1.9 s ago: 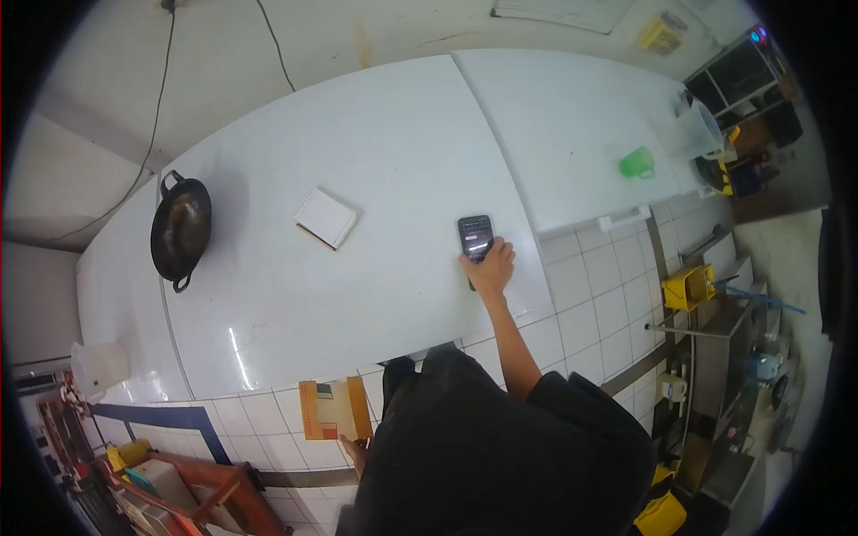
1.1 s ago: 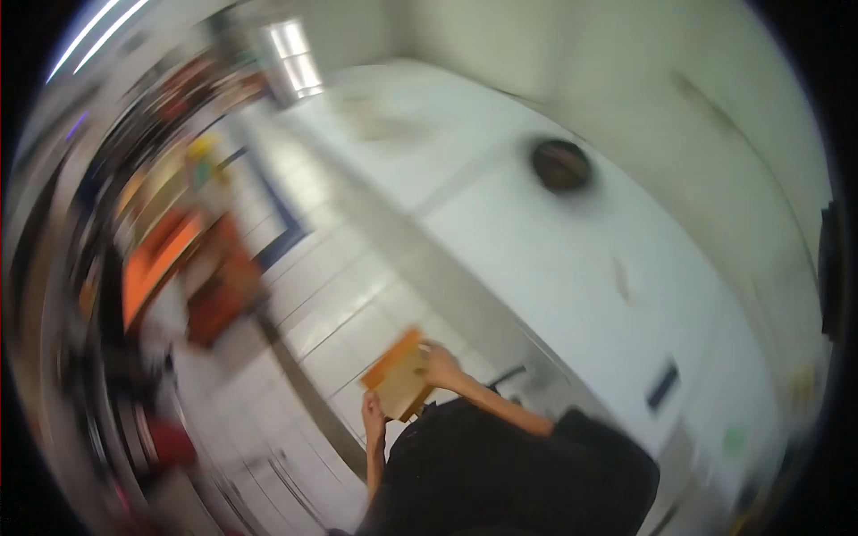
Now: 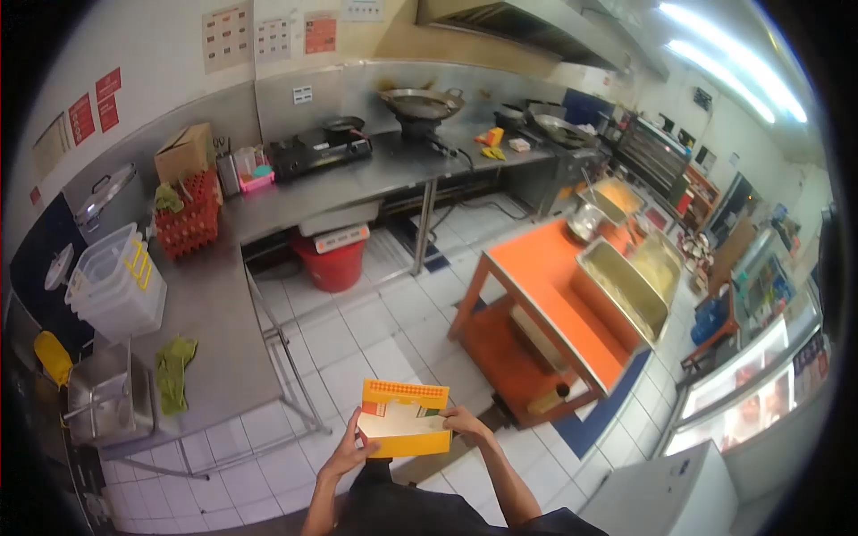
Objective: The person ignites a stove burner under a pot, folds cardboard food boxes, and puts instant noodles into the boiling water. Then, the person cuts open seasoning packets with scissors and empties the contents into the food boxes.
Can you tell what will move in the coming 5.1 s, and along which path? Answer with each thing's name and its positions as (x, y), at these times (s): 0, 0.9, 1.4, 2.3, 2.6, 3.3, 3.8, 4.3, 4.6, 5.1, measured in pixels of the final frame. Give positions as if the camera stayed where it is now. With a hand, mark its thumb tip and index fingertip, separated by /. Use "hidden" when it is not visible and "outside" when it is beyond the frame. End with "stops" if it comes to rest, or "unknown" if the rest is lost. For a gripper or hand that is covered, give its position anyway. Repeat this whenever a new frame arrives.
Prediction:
orange and white cardboard food box: (404, 418) (466, 163) (498, 141) (523, 134) (519, 133) (513, 142) stops
instant noodle packet: (519, 143) (519, 143) (519, 143) (519, 143) (519, 143) (519, 143) (520, 142) (523, 139) (526, 127) (530, 121)
left hand: (380, 441)/(362, 407) (451, 163)/(443, 160) (486, 144)/(484, 141) (512, 133)/(513, 138) (509, 131)/(510, 135) (503, 144)/(499, 143) (527, 132)/(525, 130) (525, 132)/(525, 131) (529, 122)/(528, 121) (531, 112)/(530, 112)
right hand: (444, 424)/(433, 421) (484, 172)/(486, 172) (506, 153)/(512, 156) (532, 139)/(530, 142) (528, 137)/(526, 142) (522, 145)/(519, 145) (525, 142)/(525, 145) (528, 136)/(525, 136) (531, 124)/(529, 122) (533, 115)/(531, 114)

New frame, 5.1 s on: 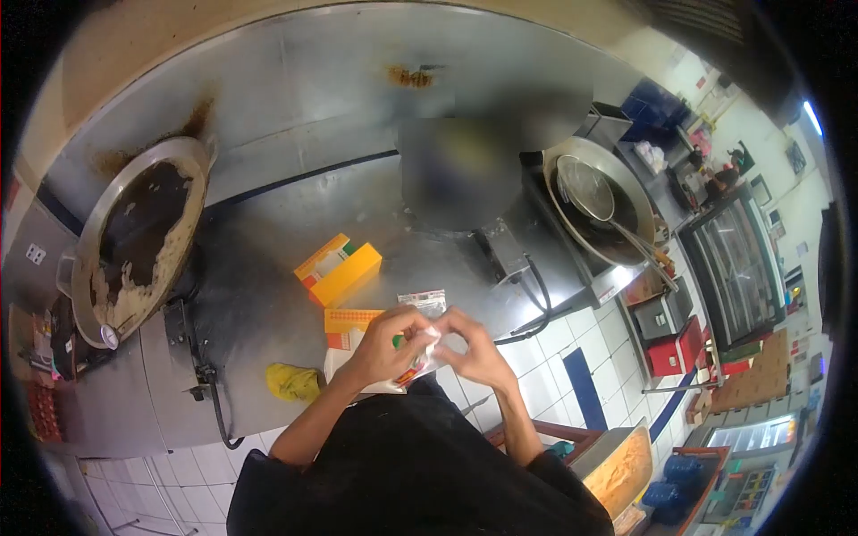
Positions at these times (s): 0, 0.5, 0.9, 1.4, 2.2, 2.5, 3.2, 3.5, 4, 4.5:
instant noodle packet: (424, 351) (402, 388) (417, 378) (419, 358) (421, 350) (417, 350) (449, 372) (485, 341) (535, 290) (541, 175)
left hand: (430, 336)/(424, 328) (391, 374)/(382, 373) (394, 356)/(389, 358) (413, 340)/(406, 341) (414, 358)/(412, 359) (407, 351)/(406, 350) (443, 347)/(453, 336) (495, 317)/(500, 310) (550, 272)/(557, 255) (560, 154)/(563, 146)
right hand: (436, 345)/(434, 332) (432, 383)/(436, 382) (435, 352)/(433, 360) (438, 344)/(433, 341) (433, 331)/(429, 329) (410, 380)/(412, 331) (451, 390)/(425, 359) (495, 362)/(465, 332) (562, 303)/(528, 290) (586, 191)/(549, 173)

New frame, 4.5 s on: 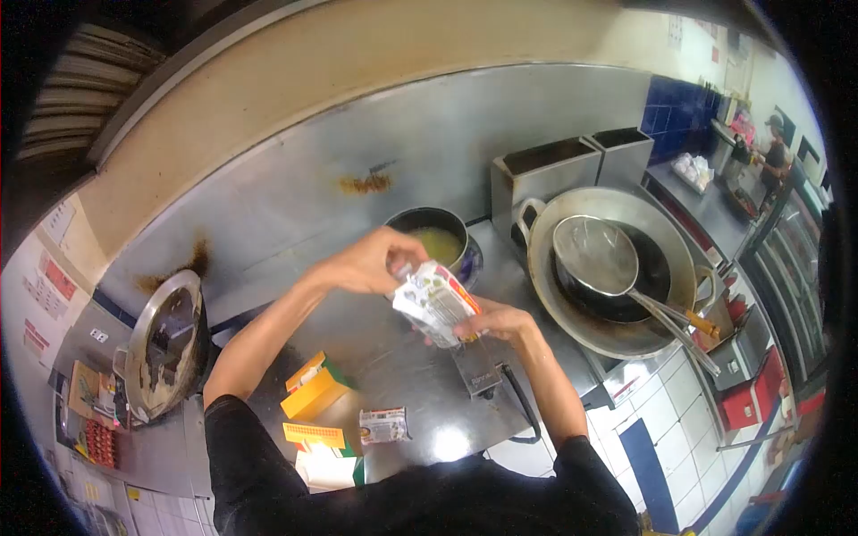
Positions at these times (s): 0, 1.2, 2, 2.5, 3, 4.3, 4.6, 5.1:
instant noodle packet: (436, 303) (457, 213) (479, 417) (432, 393) stops
instant noodle packet: (383, 426) (383, 426) (383, 426) (392, 423) (401, 420) (454, 435) (449, 437) (461, 466)
yellow instant noodle block: hidden (421, 173) (419, 249) stops
left hand: (409, 291)/(420, 274) (409, 160)/(410, 156) (381, 385)/(381, 373) (392, 417)/(383, 400) (396, 425)/(390, 418) (419, 437)/(410, 439) (417, 423)/(416, 412) (423, 460)/(422, 452)
right hand: (456, 333)/(425, 307) (474, 227)/(462, 228) (479, 433)/(474, 422) (463, 424)/(469, 411) (407, 420)/(410, 417) (437, 450)/(432, 405) (429, 446)/(433, 404) (453, 465)/(449, 453)

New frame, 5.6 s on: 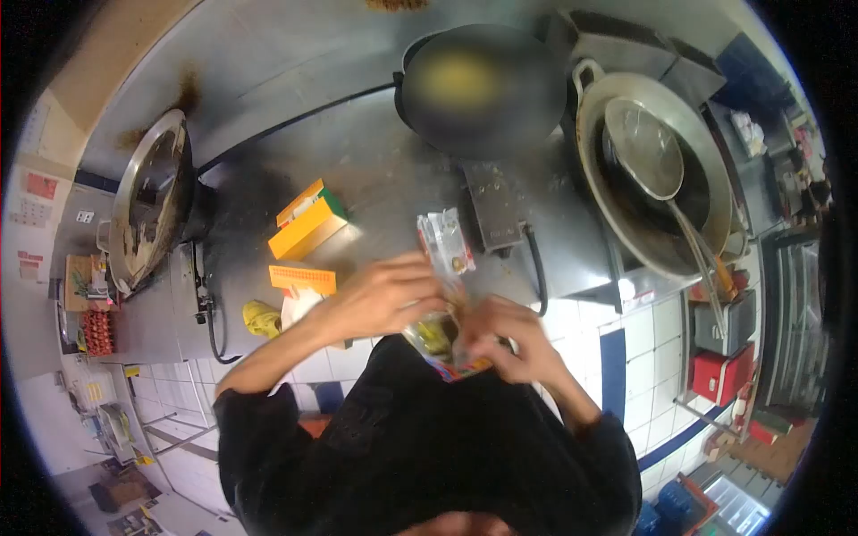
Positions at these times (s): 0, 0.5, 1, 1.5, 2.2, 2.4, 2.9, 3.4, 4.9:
instant noodle packet: (448, 343) (441, 309) (436, 308) (451, 269) (480, 131) (470, 69) (514, 91) (480, 284) (405, 272)
yellow instant noodle block: hidden hidden hidden hidden hidden (489, 25) outside (468, 87) (468, 87)
left hand: (429, 294)/(421, 284) (431, 291)/(431, 291) (417, 296)/(422, 283) (425, 260)/(438, 245) (490, 94)/(504, 81) (467, 15)/(478, 11) outside (483, 32)/(469, 32) (243, 410)/(243, 403)
right hand: (476, 334)/(480, 332) (433, 272)/(436, 271) (440, 304)/(437, 287) (475, 289)/(458, 264) (501, 171)/(486, 103) (482, 93)/(496, 33) (520, 99)/(520, 78) (486, 275)/(483, 265) (239, 376)/(239, 371)

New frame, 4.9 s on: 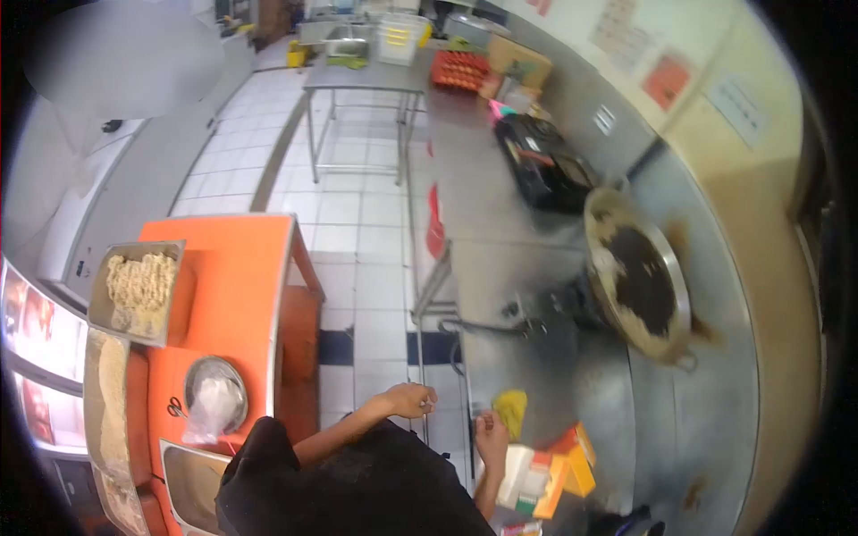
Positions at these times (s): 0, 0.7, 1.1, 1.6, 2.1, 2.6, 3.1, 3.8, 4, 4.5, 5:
left hand: (434, 405)/(438, 399) (320, 198)/(319, 199) (309, 178)/(312, 181) (361, 154)/(363, 157) (413, 313)/(412, 316) outside outside outside outside outside outside
right hand: (482, 417)/(485, 414) (405, 171)/(407, 172) (338, 148)/(339, 148) (407, 252)/(410, 257) (412, 417)/(413, 416) outside unknown

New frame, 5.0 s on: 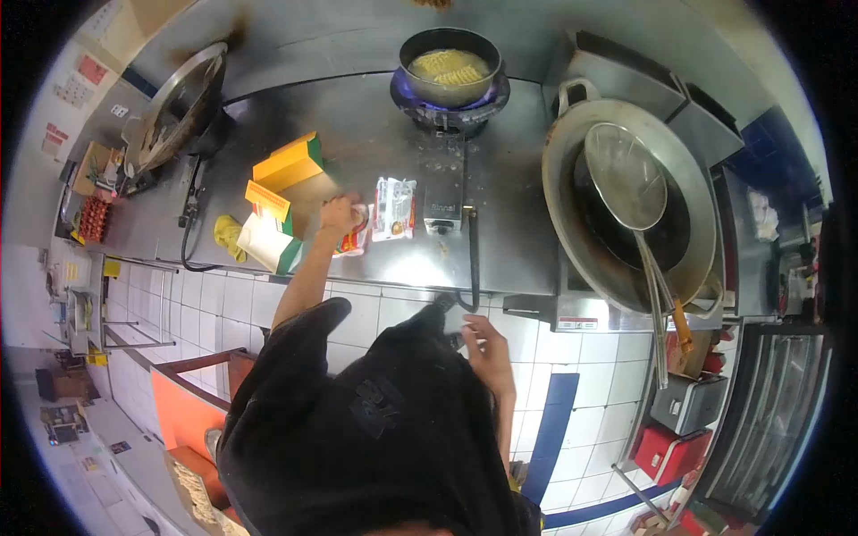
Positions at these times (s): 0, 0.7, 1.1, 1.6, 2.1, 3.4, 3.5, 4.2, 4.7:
instant noodle packet: (394, 209) (394, 209) (394, 209) (394, 209) (399, 197) (351, 246) (348, 243) (365, 221) (395, 208)
instant noodle packet: (353, 232) (346, 218) (347, 229) (370, 233) (401, 238) (385, 245) (382, 241) (382, 251) (407, 237)
seasoning sachets: hidden hidden hidden (354, 226) (332, 180) stops
seasoning sachets: hidden hidden hidden hidden hidden hidden hidden (310, 181) (330, 194)
left hand: (350, 208)/(356, 202) (320, 237)/(322, 231) (315, 221)/(321, 209) (319, 211)/(321, 208) (386, 191)/(392, 180) (324, 227)/(326, 221) (325, 223)/(327, 217) (300, 190)/(304, 194) (323, 199)/(315, 184)
right hand: (468, 328)/(468, 318) (360, 221)/(350, 219) (360, 224)/(354, 222) (388, 244)/(384, 240) (403, 257)/(403, 254) (369, 232)/(365, 228) (362, 231)/(361, 228) (379, 229)/(378, 228) (395, 241)/(430, 240)

